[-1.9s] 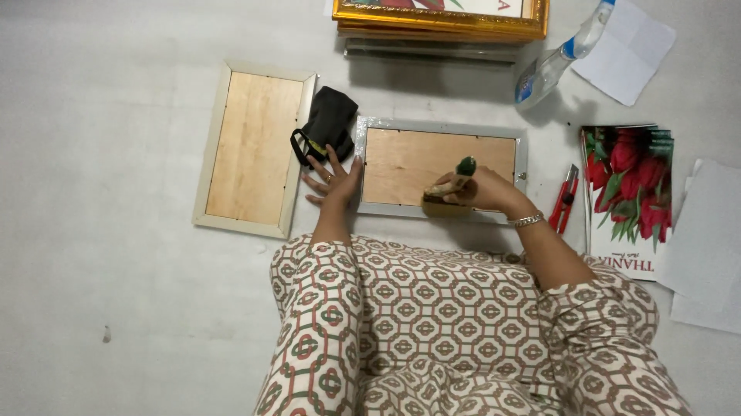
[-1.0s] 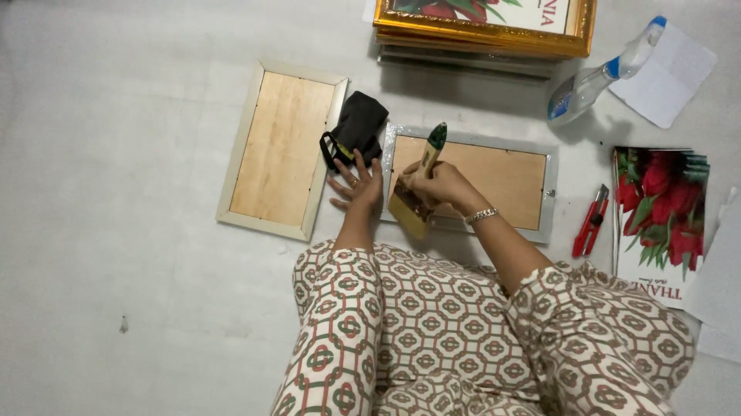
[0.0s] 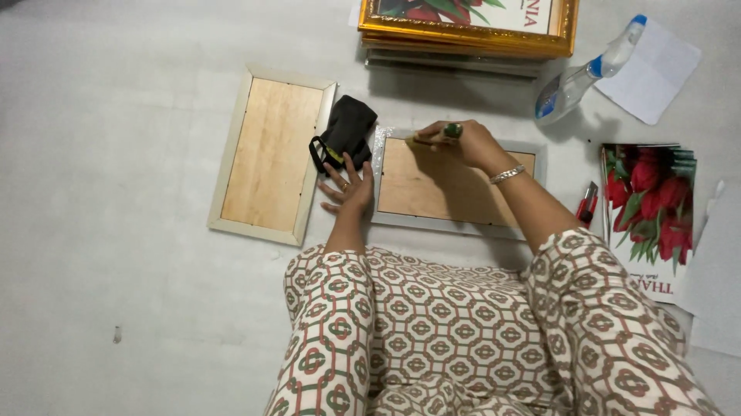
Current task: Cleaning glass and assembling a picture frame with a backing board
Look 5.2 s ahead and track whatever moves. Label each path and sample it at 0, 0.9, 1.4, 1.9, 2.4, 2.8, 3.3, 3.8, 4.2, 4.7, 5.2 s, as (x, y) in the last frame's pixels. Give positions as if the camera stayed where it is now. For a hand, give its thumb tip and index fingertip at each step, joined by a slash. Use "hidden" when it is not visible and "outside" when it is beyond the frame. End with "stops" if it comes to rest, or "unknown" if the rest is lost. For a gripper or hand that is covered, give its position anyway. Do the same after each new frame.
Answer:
wide paintbrush with green-tipped handle: (433, 136) (402, 149) (566, 162) (411, 167) (561, 175) (406, 183) (570, 202) (414, 198) (578, 181) (532, 191) (494, 201)
right hand: (432, 146)/(423, 132) (392, 153)/(399, 133) (557, 166)/(566, 162) (387, 169)/(408, 165) (555, 187)/(565, 190) (403, 192)/(415, 184) (567, 213)/(565, 201) (416, 208)/(411, 190) (588, 184)/(590, 164) (529, 187)/(530, 176) (500, 197)/(497, 185)

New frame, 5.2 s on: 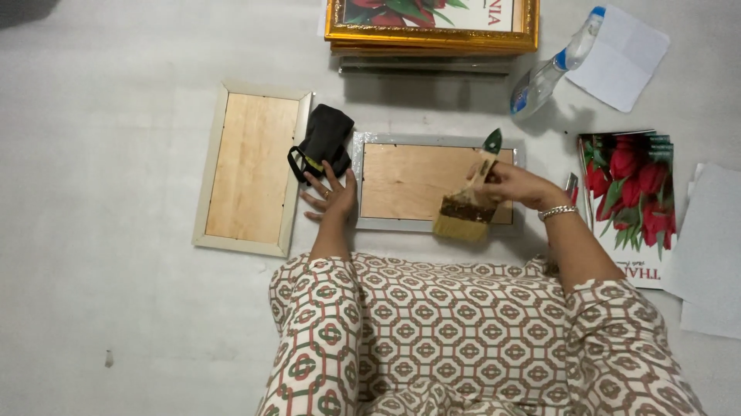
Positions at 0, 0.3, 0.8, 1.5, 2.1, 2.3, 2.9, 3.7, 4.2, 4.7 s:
wide paintbrush with green-tipped handle: (471, 199) (526, 123) (451, 169) (439, 124) (411, 116) (394, 169) (384, 167) (409, 136) (551, 136) (413, 167)
right hand: (476, 195)/(473, 183) (518, 122)/(531, 112) (453, 167)/(454, 155) (443, 121)/(446, 108) (406, 121)/(414, 110) (402, 161)/(395, 147) (383, 165)/(384, 149) (412, 135)/(422, 125) (545, 138)/(571, 118) (415, 167)/(427, 158)

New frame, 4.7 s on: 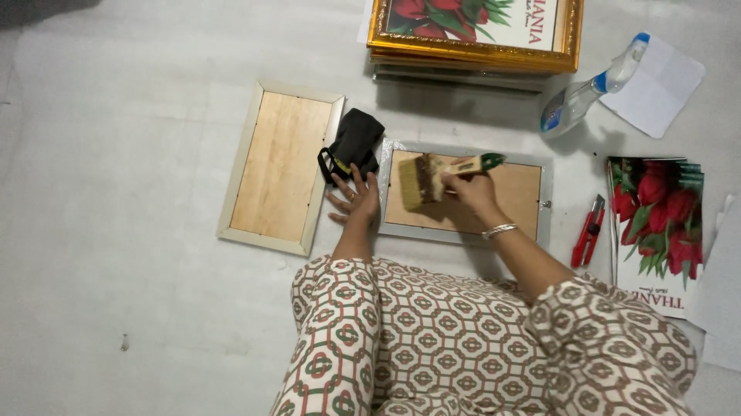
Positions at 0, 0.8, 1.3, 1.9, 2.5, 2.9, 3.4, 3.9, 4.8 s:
wide paintbrush with green-tipped handle: (439, 176) (413, 183) (569, 188) (472, 210) (420, 212) (497, 211) (527, 211) (485, 212) (505, 132)
right hand: (441, 176)/(453, 168) (414, 186)/(423, 174) (567, 203)/(571, 183) (471, 215)/(483, 207) (423, 218)/(428, 199) (504, 212)/(510, 199) (540, 212)/(534, 191) (498, 209)/(490, 195) (501, 131)/(513, 121)

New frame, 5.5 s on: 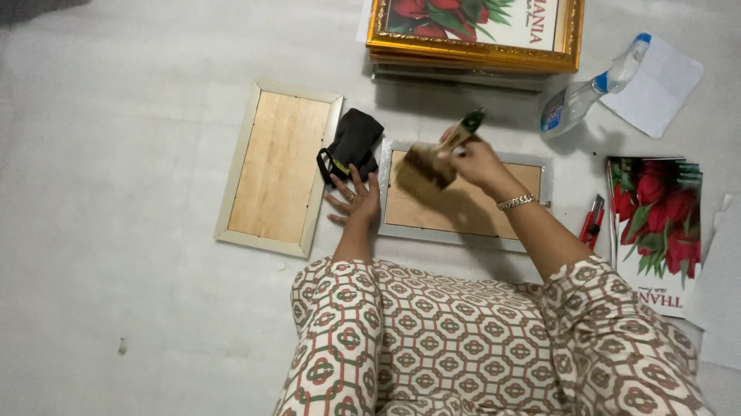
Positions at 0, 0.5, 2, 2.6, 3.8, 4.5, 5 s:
wide paintbrush with green-tipped handle: (435, 161) (430, 119) (579, 186) (472, 208) (638, 173) (597, 177) (589, 180)
red utility knife: (592, 225) (592, 225) (592, 225) (592, 225) (592, 225) (592, 225) (604, 236)
left hand: (372, 173)/(351, 169) (370, 173)/(351, 168) (372, 173)/(352, 169) (369, 172)/(351, 168) (369, 172)/(344, 166) (377, 171)/(346, 165) (389, 177)/(345, 164)
right hand: (448, 163)/(440, 144) (423, 122)/(437, 111) (563, 168)/(581, 176) (462, 206)/(475, 198) (612, 176)/(618, 159) (577, 199)/(570, 194) (567, 232)/(600, 218)

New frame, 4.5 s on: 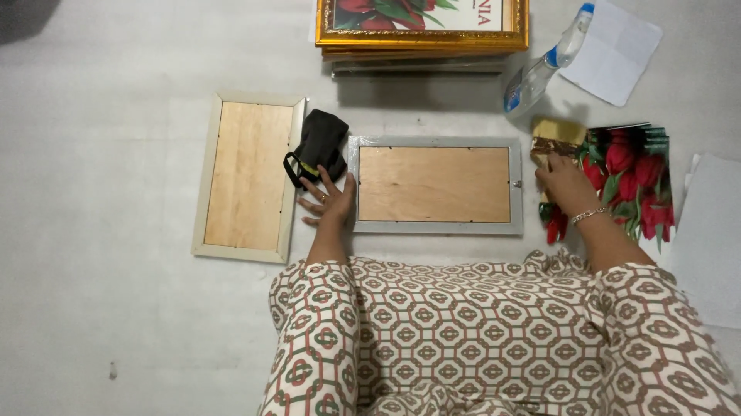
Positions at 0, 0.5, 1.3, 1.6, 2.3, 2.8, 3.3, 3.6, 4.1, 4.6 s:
red utility knife: (556, 223) (555, 208) (561, 156) (515, 173) (515, 163) (518, 163) (493, 209) (494, 208) (496, 208) (531, 203)
left hand: (349, 171)/(319, 169) (360, 176)/(317, 167) (364, 182)/(315, 168) stops
right hand: (547, 179)/(540, 175) (543, 213)/(574, 196) (555, 157)/(553, 150) (516, 148)/(511, 177) (515, 145)/(501, 159) (519, 155)/(508, 154) (488, 201)/(502, 193) (490, 201)/(503, 196) (495, 197)/(498, 196) (522, 186)/(515, 194)

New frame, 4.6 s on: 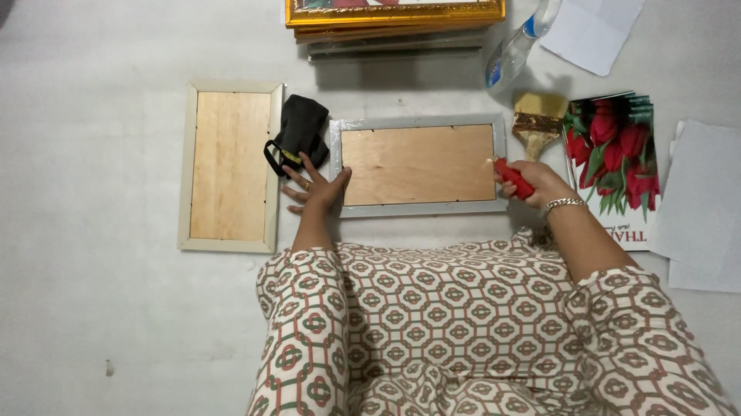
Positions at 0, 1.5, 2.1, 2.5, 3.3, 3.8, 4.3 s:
red utility knife: (512, 177) (481, 186) (488, 199) (485, 127) (469, 131) (462, 123) (389, 132)
right hand: (511, 163)/(505, 171) (474, 195)/(471, 187) (474, 197)/(472, 198) (480, 139)/(486, 126) (465, 134)/(454, 118) (457, 131)/(450, 115) (391, 143)/(379, 122)

